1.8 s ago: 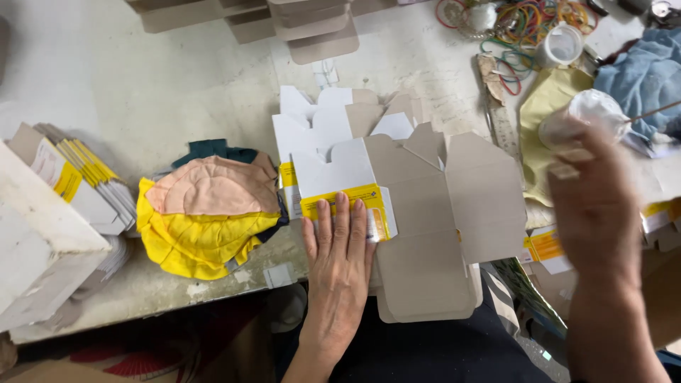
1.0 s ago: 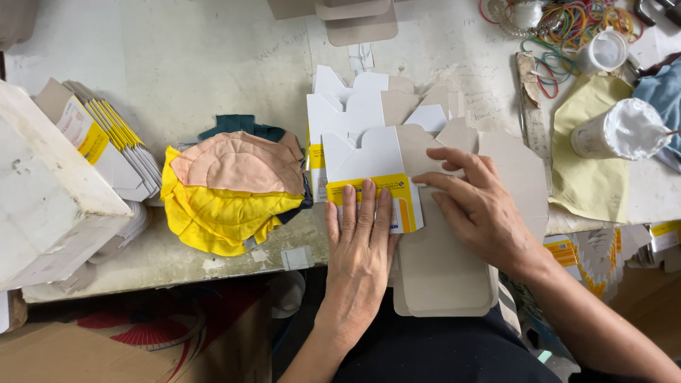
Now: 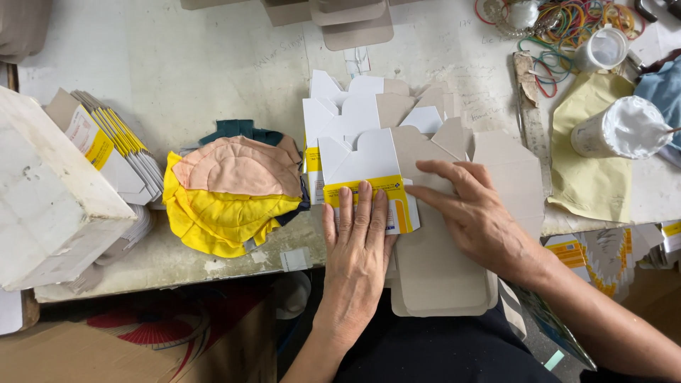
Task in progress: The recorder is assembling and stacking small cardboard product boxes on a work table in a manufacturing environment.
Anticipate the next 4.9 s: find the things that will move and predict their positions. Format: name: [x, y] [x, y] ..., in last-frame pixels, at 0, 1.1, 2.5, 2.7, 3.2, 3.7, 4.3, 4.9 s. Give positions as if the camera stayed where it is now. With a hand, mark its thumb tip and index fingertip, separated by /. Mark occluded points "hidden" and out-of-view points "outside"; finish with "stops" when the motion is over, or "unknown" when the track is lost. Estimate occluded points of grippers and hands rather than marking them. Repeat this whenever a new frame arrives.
yellow and peach cloth pad: [234, 189] [234, 189] [234, 189] [234, 189] [234, 189] [231, 194] [342, 208] [245, 238]
yellow and white flat carton: [426, 205] [431, 205] [410, 206] [408, 207] [404, 203] [405, 207] [416, 211] [405, 206]
left hand: [396, 237]/[380, 197] [395, 239]/[380, 198] [396, 241]/[381, 197] [396, 241]/[381, 198] [396, 238]/[387, 195] [305, 200]/[299, 166] [397, 218]/[399, 177] [314, 233]/[322, 194]
right hand: [446, 214]/[409, 191] [577, 207]/[639, 124] [430, 223]/[441, 170] [428, 222]/[433, 171] [428, 222]/[417, 180] [423, 220]/[429, 172] [423, 222]/[439, 168] [430, 215]/[436, 171]

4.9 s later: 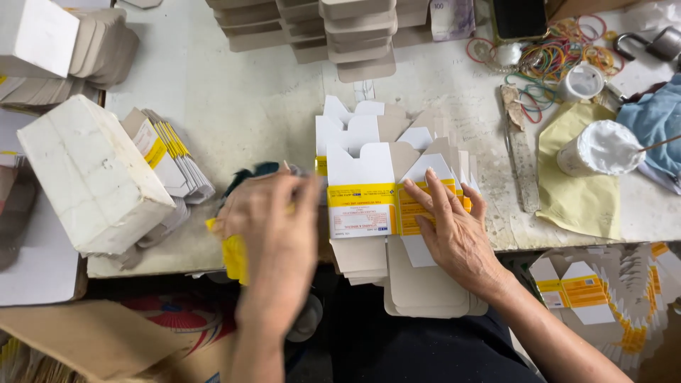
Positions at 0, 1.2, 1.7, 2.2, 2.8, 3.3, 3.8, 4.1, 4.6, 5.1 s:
yellow and white flat carton: hidden hidden [393, 199] [392, 203] [413, 204] [414, 202] [415, 204] [419, 203] [433, 208] [431, 208]
left hand: [316, 220]/[324, 187] [405, 229]/[395, 195] [394, 249]/[393, 231] [330, 244]/[328, 225] [384, 233]/[367, 188] [385, 231]/[371, 190] stops

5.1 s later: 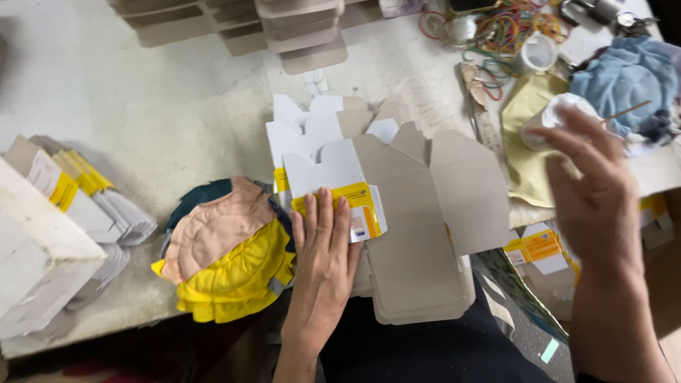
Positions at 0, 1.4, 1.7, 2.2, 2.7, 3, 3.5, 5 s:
yellow and white flat carton: [404, 211] [393, 207] [398, 206] [372, 208] [371, 206] [365, 210] [374, 219] hidden
yellow and white flat carton: hidden hidden hidden hidden hidden hidden outside [388, 209]
left hand: [359, 241]/[340, 198] [361, 240]/[339, 198] [362, 242]/[338, 198] [360, 240]/[338, 196] [365, 241]/[350, 196] [372, 244]/[371, 212] [376, 253]/[380, 219] [331, 248]/[320, 211]
right hand: [552, 172]/[527, 145] [419, 234]/[382, 217] [509, 199]/[528, 151] [397, 216]/[408, 158] [392, 216]/[389, 174] [399, 170]/[388, 106] outside [390, 242]/[405, 173]

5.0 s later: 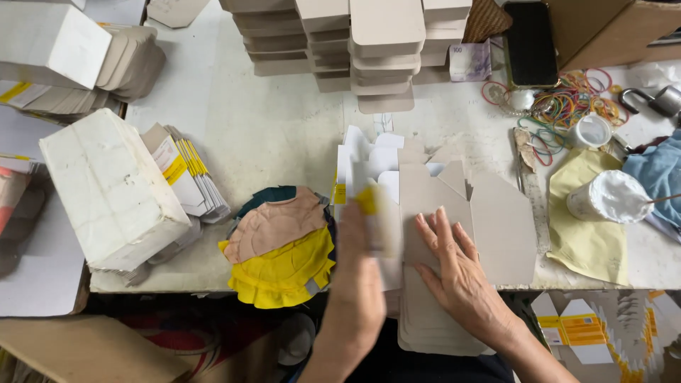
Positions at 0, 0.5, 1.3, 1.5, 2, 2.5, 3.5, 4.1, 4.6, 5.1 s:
yellow and white flat carton: [426, 239] [439, 234] [424, 232] [429, 230] [445, 239] [443, 239] [431, 238] [431, 236] [432, 237] [440, 234]
left hand: [370, 262]/[366, 230] [393, 251]/[393, 210] [385, 238]/[381, 220] [389, 246]/[385, 219] [403, 255]/[399, 220] [405, 257]/[401, 222] [396, 254]/[392, 220] [399, 255]/[393, 222] [396, 257]/[394, 224] [403, 258]/[392, 222]
right hand: [422, 271]/[445, 210] [443, 250]/[482, 195] [419, 266]/[439, 210] [431, 265]/[451, 205] [611, 232]/[592, 210] [647, 228]/[625, 201] [438, 228]/[425, 220] [439, 222]/[422, 210] [447, 248]/[425, 240] [537, 245]/[544, 206]

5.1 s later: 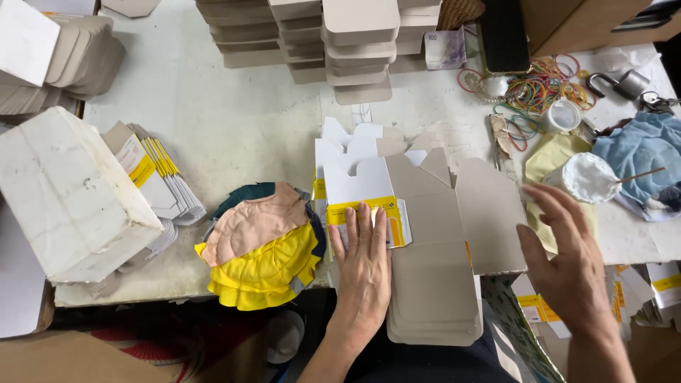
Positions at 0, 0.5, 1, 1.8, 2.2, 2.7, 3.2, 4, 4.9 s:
yellow and peach cloth pad: [262, 246] [262, 246] [262, 246] [262, 246] [262, 243] [341, 214] [287, 252] [252, 217] [252, 217]
yellow and white flat carton: [426, 223] [415, 227] [403, 225] [404, 224] [401, 230] [404, 223] [406, 225] [393, 228] hidden
yellow and white flat carton: [346, 11] [346, 11] [346, 11] [346, 11] [346, 11] [346, 11] [346, 11] outside [399, 219]
left hand: [389, 249]/[377, 212] [391, 249]/[381, 215] [390, 249]/[383, 215] [396, 251]/[386, 215] [325, 248]/[318, 214] [373, 222]/[386, 184] [317, 262]/[334, 234] [401, 259]/[390, 224] [381, 262]/[375, 261]
right hand: [521, 230]/[528, 191] [452, 233]/[486, 164] [424, 232]/[428, 190] [424, 228]/[418, 194] [423, 233]/[424, 196] [426, 228]/[426, 189] [427, 231]/[432, 190] [366, 45]/outside [411, 251]/[431, 189]

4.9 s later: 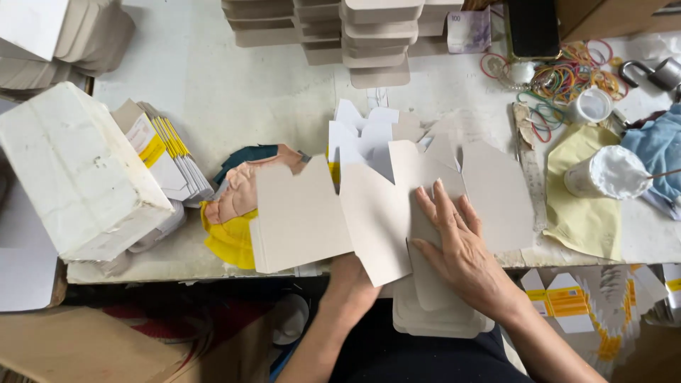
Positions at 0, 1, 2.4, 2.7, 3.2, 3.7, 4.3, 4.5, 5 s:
yellow and peach cloth pad: [243, 202] [243, 202] [243, 202] [243, 202] [243, 202] [252, 210] [350, 282] [256, 276] [209, 230]
yellow and white flat carton: [404, 213] [422, 212] [424, 213] [429, 212] [406, 208] [407, 212] [404, 214] [403, 214] [416, 225]
left hand: [385, 255]/[380, 254] [397, 240]/[379, 200] [394, 239]/[377, 199] [397, 241]/[376, 202] [399, 241]/[379, 197] [283, 198]/[284, 174] [386, 293]/[395, 263] [279, 257]/[295, 219] [359, 195]/[335, 161]
right hand: [417, 245]/[438, 182] [429, 206]/[415, 189] [479, 248]/[453, 240] [553, 220]/[607, 150] [426, 225]/[435, 177] [421, 222]/[460, 163] [420, 217]/[444, 166] [420, 216]/[484, 161] [431, 221]/[515, 163]

